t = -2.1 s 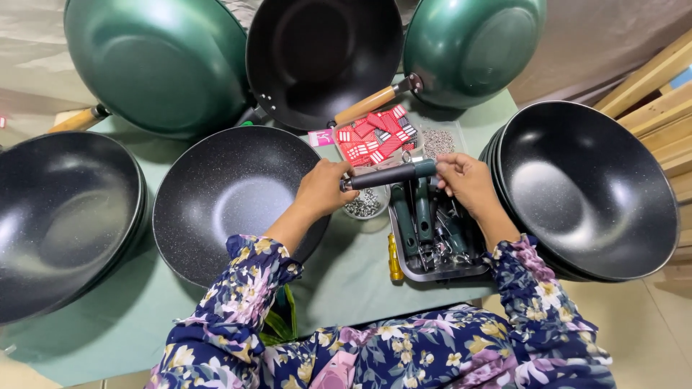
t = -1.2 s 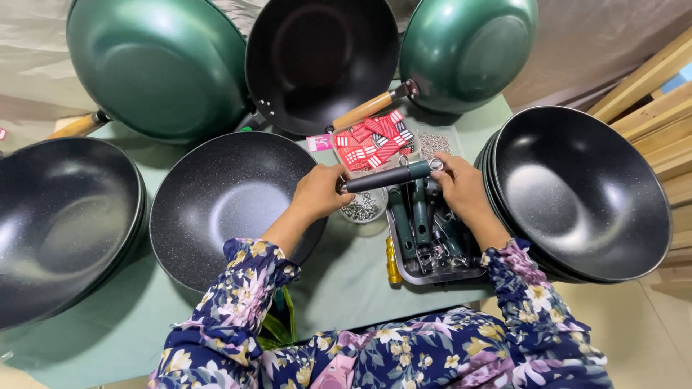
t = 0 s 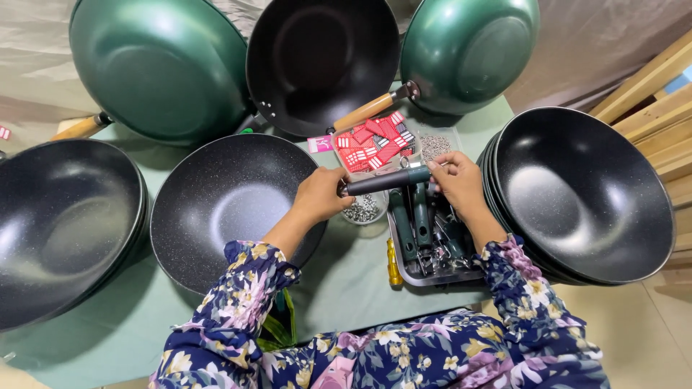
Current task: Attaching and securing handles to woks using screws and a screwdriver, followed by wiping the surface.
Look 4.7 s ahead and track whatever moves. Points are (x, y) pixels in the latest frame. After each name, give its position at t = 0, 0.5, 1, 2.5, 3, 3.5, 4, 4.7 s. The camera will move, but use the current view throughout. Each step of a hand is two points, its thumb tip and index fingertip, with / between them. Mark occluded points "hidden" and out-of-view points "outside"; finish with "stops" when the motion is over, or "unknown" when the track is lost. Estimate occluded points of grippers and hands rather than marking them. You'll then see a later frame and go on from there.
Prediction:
right hand: (430, 164)/(433, 160) (435, 166)/(432, 167) (434, 179)/(431, 161) (434, 180)/(435, 163) (433, 166)/(433, 164) stops

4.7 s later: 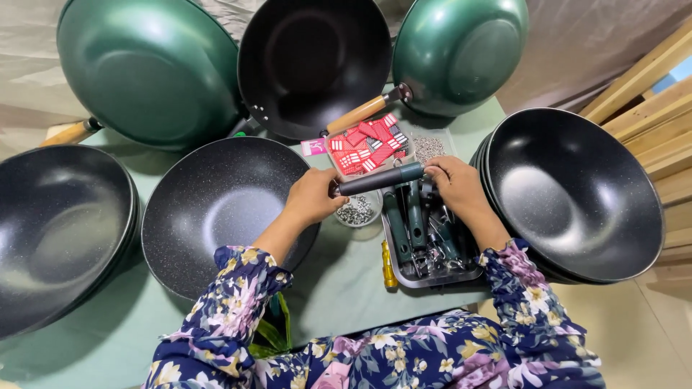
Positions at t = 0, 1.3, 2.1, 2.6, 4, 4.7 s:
left hand: (345, 201)/(341, 184) (350, 213)/(343, 193) (417, 98)/(424, 109) (410, 102)/(413, 124) (411, 122)/(412, 115) (409, 122)/(413, 116)
right hand: (427, 165)/(424, 164) (428, 168)/(436, 187) (429, 110)/(427, 112) (419, 138)/(420, 140) (418, 107)/(413, 106) (419, 115)/(415, 112)

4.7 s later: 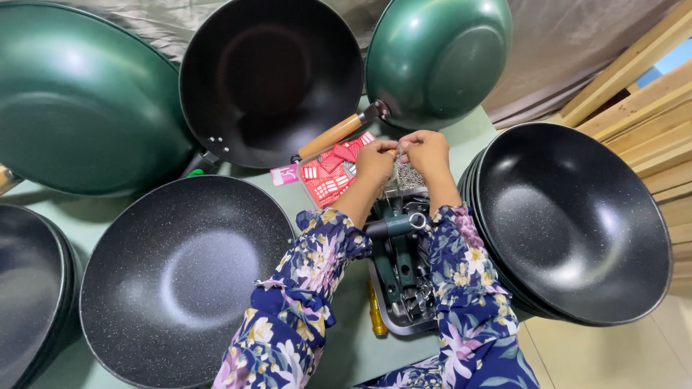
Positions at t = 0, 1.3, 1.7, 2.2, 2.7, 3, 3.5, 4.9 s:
red and white striped tag: hidden hidden hidden (337, 169) (315, 209) (297, 248) (319, 314) (322, 316)
small metal ball chain: (399, 153) hidden hidden hidden (323, 181) (308, 221) (313, 277) (324, 286)
left hand: (394, 152)/(398, 145) (321, 159)/(322, 157) (317, 170)/(318, 163) (337, 172)/(333, 164) (305, 194)/(302, 182) (281, 236)/(291, 222) (318, 288)/(321, 277) (322, 285)/(327, 277)
right hand: (404, 145)/(400, 142) (342, 158)/(339, 161) (343, 159)/(343, 158) (348, 158)/(347, 163) (334, 169)/(321, 168) (317, 217)/(299, 200) (314, 276)/(299, 251) (330, 285)/(319, 280)

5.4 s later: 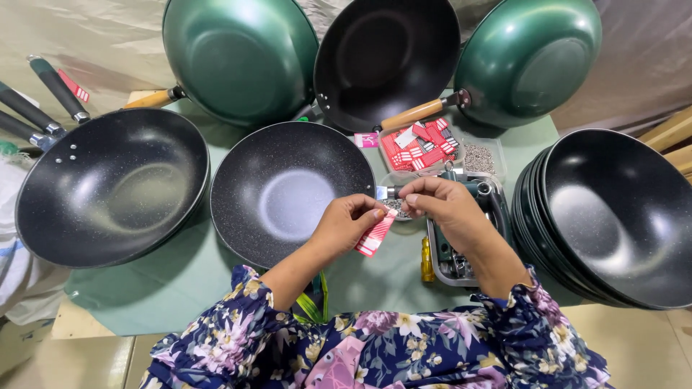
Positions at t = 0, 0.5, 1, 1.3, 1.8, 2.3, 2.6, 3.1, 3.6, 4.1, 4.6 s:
small metal ball chain: (399, 206) (395, 199) (403, 195) (406, 188) (408, 187) (400, 194) (399, 194) (397, 195) (396, 196) (393, 197) (391, 199)
left hand: (382, 214)/(387, 211) (380, 212)/(385, 208) (380, 208)/(385, 205) (378, 209)/(382, 202) (382, 217)/(380, 197) (386, 219)/(384, 201) stops
right hand: (408, 198)/(400, 194) (407, 198)/(400, 181) (415, 184)/(411, 183) (426, 179)/(421, 174) (427, 176)/(425, 172) (415, 184)/(412, 179) (413, 185)/(409, 181) (411, 186)/(407, 182) (408, 190)/(403, 185) (405, 194)/(400, 189) (403, 198)/(396, 194)

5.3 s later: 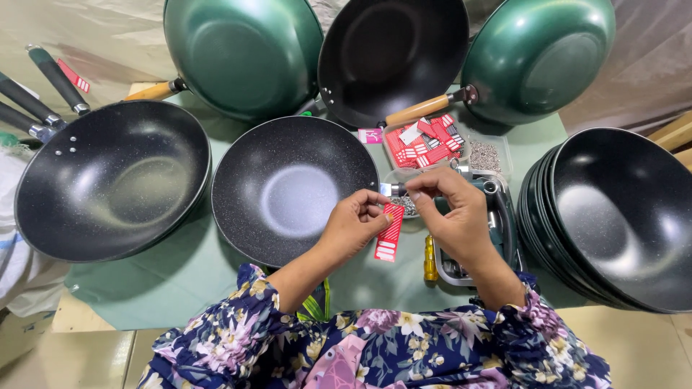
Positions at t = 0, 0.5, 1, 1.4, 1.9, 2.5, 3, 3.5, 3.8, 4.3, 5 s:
red and white striped tag: (389, 232) (390, 234) (390, 233) (389, 232) (390, 232) (387, 230) (384, 229) (371, 234) (373, 227) (369, 231) (381, 233)
small metal ball chain: (399, 196) (401, 197) (398, 196) (398, 196) (396, 197) (386, 202) (383, 202) (371, 208) (373, 205) (385, 202) (386, 200)
left hand: (390, 221)/(390, 203) (390, 222)/(390, 206) (390, 222)/(390, 204) (389, 220)/(388, 203) (391, 221)/(390, 204) (388, 217)/(387, 202) (378, 201)/(382, 198) (368, 196)/(365, 187) (367, 193)/(364, 181) (379, 195)/(373, 186) (376, 199)/(377, 193)
right hand: (414, 189)/(407, 184) (415, 186)/(409, 182) (414, 188)/(407, 185) (411, 192)/(405, 189) (409, 194)/(401, 189) (395, 205)/(391, 200) (391, 205)/(386, 201) (380, 222)/(374, 224) (383, 218)/(381, 217) (388, 214)/(385, 208) (399, 200)/(393, 193)

